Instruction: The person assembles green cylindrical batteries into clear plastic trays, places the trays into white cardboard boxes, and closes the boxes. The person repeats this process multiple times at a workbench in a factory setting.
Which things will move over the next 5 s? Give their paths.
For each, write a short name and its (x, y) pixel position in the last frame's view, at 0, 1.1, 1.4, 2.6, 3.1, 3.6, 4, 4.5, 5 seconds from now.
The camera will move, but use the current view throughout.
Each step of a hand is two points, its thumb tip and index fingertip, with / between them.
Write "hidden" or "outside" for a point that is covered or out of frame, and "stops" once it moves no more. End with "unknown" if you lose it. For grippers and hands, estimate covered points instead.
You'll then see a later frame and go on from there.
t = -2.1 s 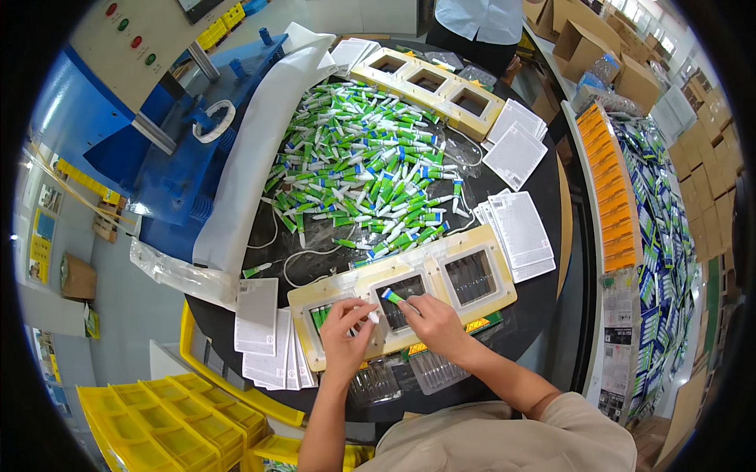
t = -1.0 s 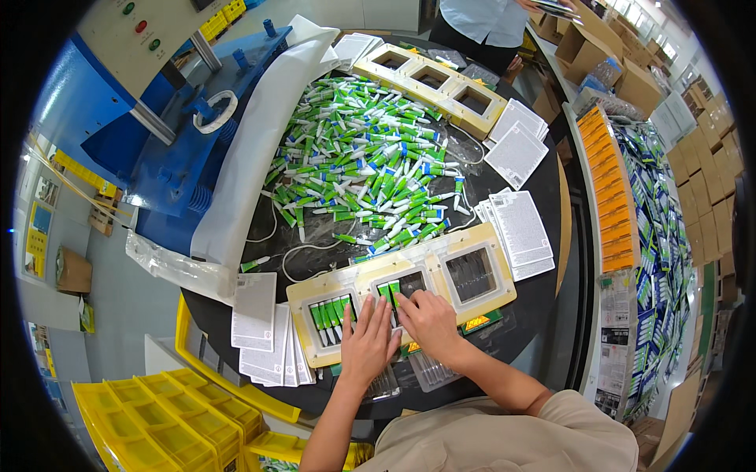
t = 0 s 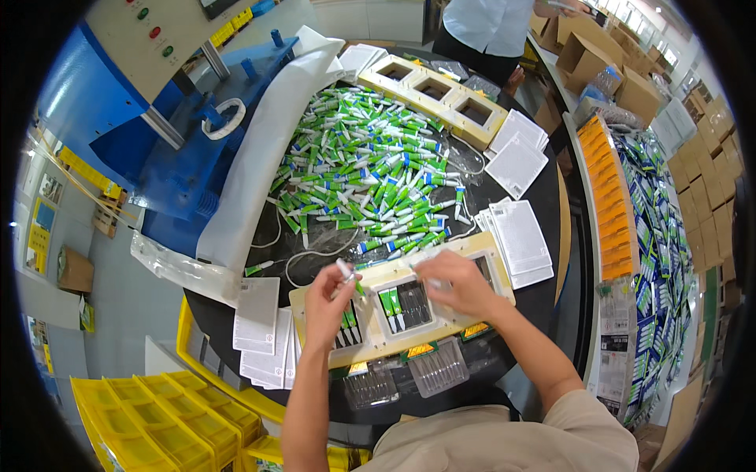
green and white tube: (351, 277) (403, 296) (403, 297) stops
green and white tube: (421, 263) (412, 297) stops
green and white tube: hidden (435, 263) (443, 288) (421, 287) (421, 289) (428, 296) stops
green and white tube: hidden hidden hidden hidden hidden hidden hidden (390, 234) (452, 221)
left hand: (353, 280)/(350, 267) (414, 322)/(418, 308) (418, 323)/(422, 310) (417, 336)/(414, 308) (415, 335)/(398, 304) (418, 333)/(402, 297) (412, 336)/(397, 301) (395, 331)/(385, 296) (377, 244)/(373, 233)
right hand: (426, 286)/(419, 274) (444, 266)/(446, 259) (453, 309)/(448, 296) (427, 325)/(420, 307) (419, 320)/(419, 300) (416, 324)/(414, 298) (419, 318)/(416, 295) (402, 248)/(397, 238) (451, 235)/(448, 225)

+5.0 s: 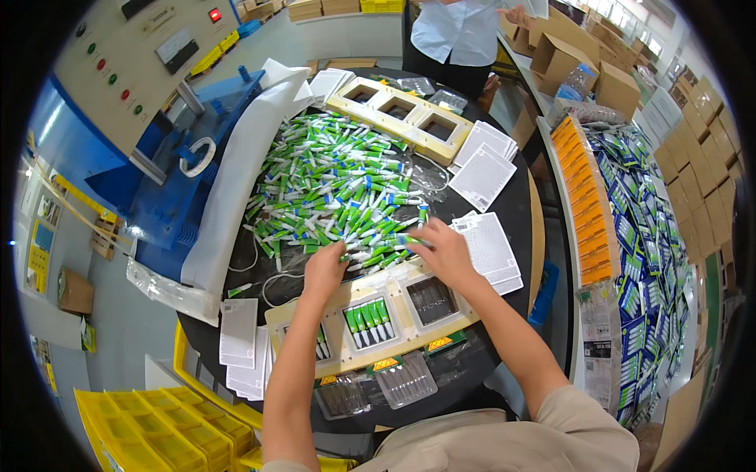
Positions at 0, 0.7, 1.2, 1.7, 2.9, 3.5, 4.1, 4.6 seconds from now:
green and white tube: (409, 241) (414, 300) stops
green and white tube: (347, 254) (426, 312) (423, 292) (424, 299) stops
green and white tube: hidden hidden hidden (423, 211) (431, 297) stops
green and white tube: hidden hidden hidden hidden (411, 211) (437, 289) stops
green and white tube: hidden hidden hidden hidden (396, 235) (395, 240) (447, 293) (445, 287)
left hand: (347, 264)/(342, 254) (425, 339)/(434, 323) (440, 330)/(431, 309) (428, 335)/(419, 307) (389, 251)/(390, 245) (391, 252)/(390, 245) (448, 322)/(456, 305) (441, 315)/(437, 288)
right hand: (412, 253)/(409, 244) (402, 251)/(400, 252) (413, 256)/(404, 251) (430, 226)/(425, 220) (413, 216)/(421, 212) (449, 309)/(445, 295) (480, 310)/(475, 298) (459, 309)/(454, 291)

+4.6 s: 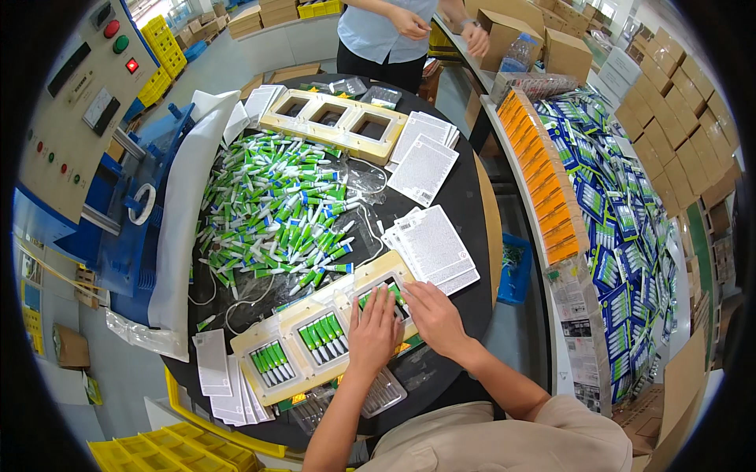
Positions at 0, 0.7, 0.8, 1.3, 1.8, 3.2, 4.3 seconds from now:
white printed backing card: (438, 244) (438, 244) (438, 244) (441, 258) (456, 276) (381, 316) (381, 316)
white printed backing card: hidden hidden (231, 400) (231, 397) (247, 390) (251, 390) (271, 370)
white printed backing card: hidden hidden hidden hidden hidden (449, 262) (331, 337)
left hand: (399, 319)/(389, 293) (334, 257)/(331, 240) (324, 263)/(322, 250) (267, 418)/(236, 394) (260, 415)/(245, 399) (284, 406)/(279, 391) (300, 377)/(284, 357)
right hand: (415, 311)/(407, 294) (451, 275)/(432, 256) (450, 274)/(431, 256) (460, 281)/(439, 260) (463, 292)/(456, 280) (457, 297)/(452, 285) (346, 367)/(328, 348)

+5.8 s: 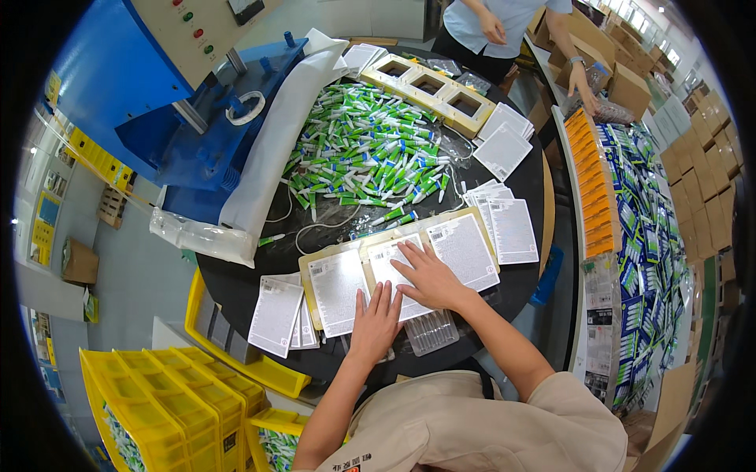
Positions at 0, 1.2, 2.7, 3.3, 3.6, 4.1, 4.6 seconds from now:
white printed backing card: (463, 251) (463, 251) (463, 251) (480, 254) (493, 261) (411, 70) (411, 70)
white printed backing card: (339, 291) (339, 291) (349, 298) (423, 317) stops
white printed backing card: (400, 276) (432, 264) (419, 289) (456, 290) (480, 296) (526, 299) (526, 299)
left hand: (399, 324)/(399, 293) (371, 290)/(366, 272) (357, 329)/(340, 299) (405, 316)/(402, 286) (398, 310)/(396, 281) (275, 390)/(283, 376) (343, 398)/(356, 388)
right hand: (401, 287)/(395, 260) (451, 273)/(448, 252) (375, 282)/(381, 250) (427, 255)/(440, 231) (421, 245)/(440, 221) (537, 214)/(532, 219) (519, 275)/(515, 274)

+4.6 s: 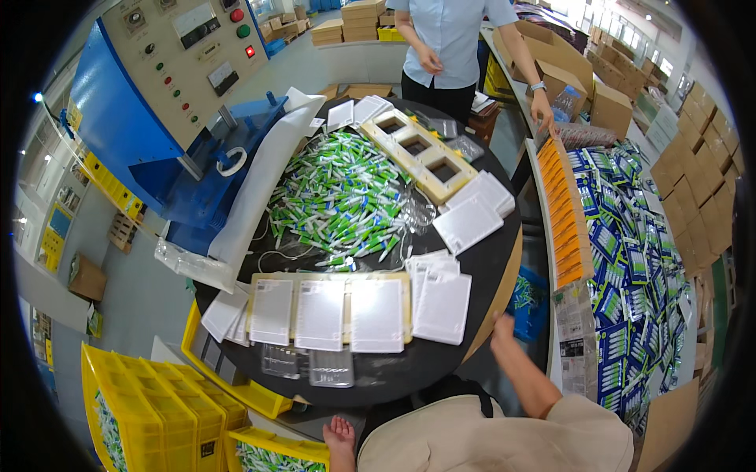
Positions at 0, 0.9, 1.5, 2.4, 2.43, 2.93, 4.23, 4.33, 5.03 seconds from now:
clear plastic blister tray: hidden (438, 329) (390, 355) (401, 348) (401, 348) (356, 299) stops
clear plastic blister tray: hidden (393, 353) (393, 353) (339, 361) (338, 362) (304, 314) stops
clear plastic blister tray: hidden hidden hidden hidden hidden (403, 352) (405, 343) (431, 325) (409, 283)
left hand: (319, 425)/(333, 417) (268, 382)/(279, 371) (219, 353)/(228, 350) (343, 386)/(346, 383) (342, 386)/(345, 382) (311, 335)/(313, 329) (409, 368)/(384, 335) (409, 367)/(387, 336) (298, 273)/(292, 268)
right hand: (493, 312)/(490, 310) (462, 334)/(455, 333) (385, 386)/(390, 370) (405, 372)/(406, 366) (404, 372)/(405, 367) (366, 319)/(362, 315) (421, 350)/(419, 347) (434, 326)/(431, 322) (380, 272)/(377, 264)

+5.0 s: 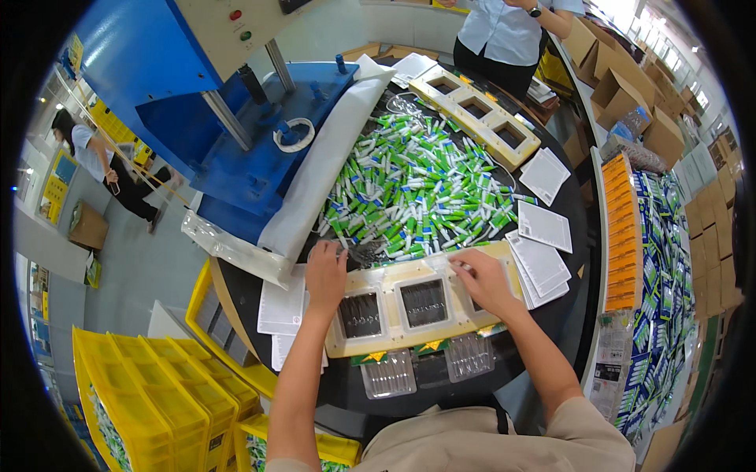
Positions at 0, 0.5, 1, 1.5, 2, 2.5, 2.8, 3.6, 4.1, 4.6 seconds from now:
green and white tube: hidden (326, 269) (340, 311) stops
green and white tube: hidden (383, 241) (353, 307) (342, 308) stops
green and white tube: hidden hidden hidden hidden (354, 227) (362, 313) (360, 307) stops
green and white tube: hidden hidden hidden hidden (385, 227) (391, 275) (372, 308) (366, 306) stops
green and white tube: hidden hidden hidden hidden hidden hidden hidden hidden (380, 284) (374, 307)
left hand: (348, 257)/(340, 250) (340, 289)/(330, 273) (355, 326)/(344, 313) (340, 323)/(336, 310) (360, 239)/(357, 227) (370, 335)/(370, 323) (373, 337)/(364, 321) (365, 338)/(361, 321) (378, 342)/(372, 321) (373, 342)/(371, 322)
right hand: (454, 272)/(451, 262) (398, 253)/(392, 238) (369, 330)/(363, 314) (357, 328)/(354, 310) (387, 232)/(384, 226) (395, 288)/(393, 279) (389, 332)/(379, 321) (373, 316)/(376, 300) (397, 296)/(394, 285) (385, 335)/(377, 319)

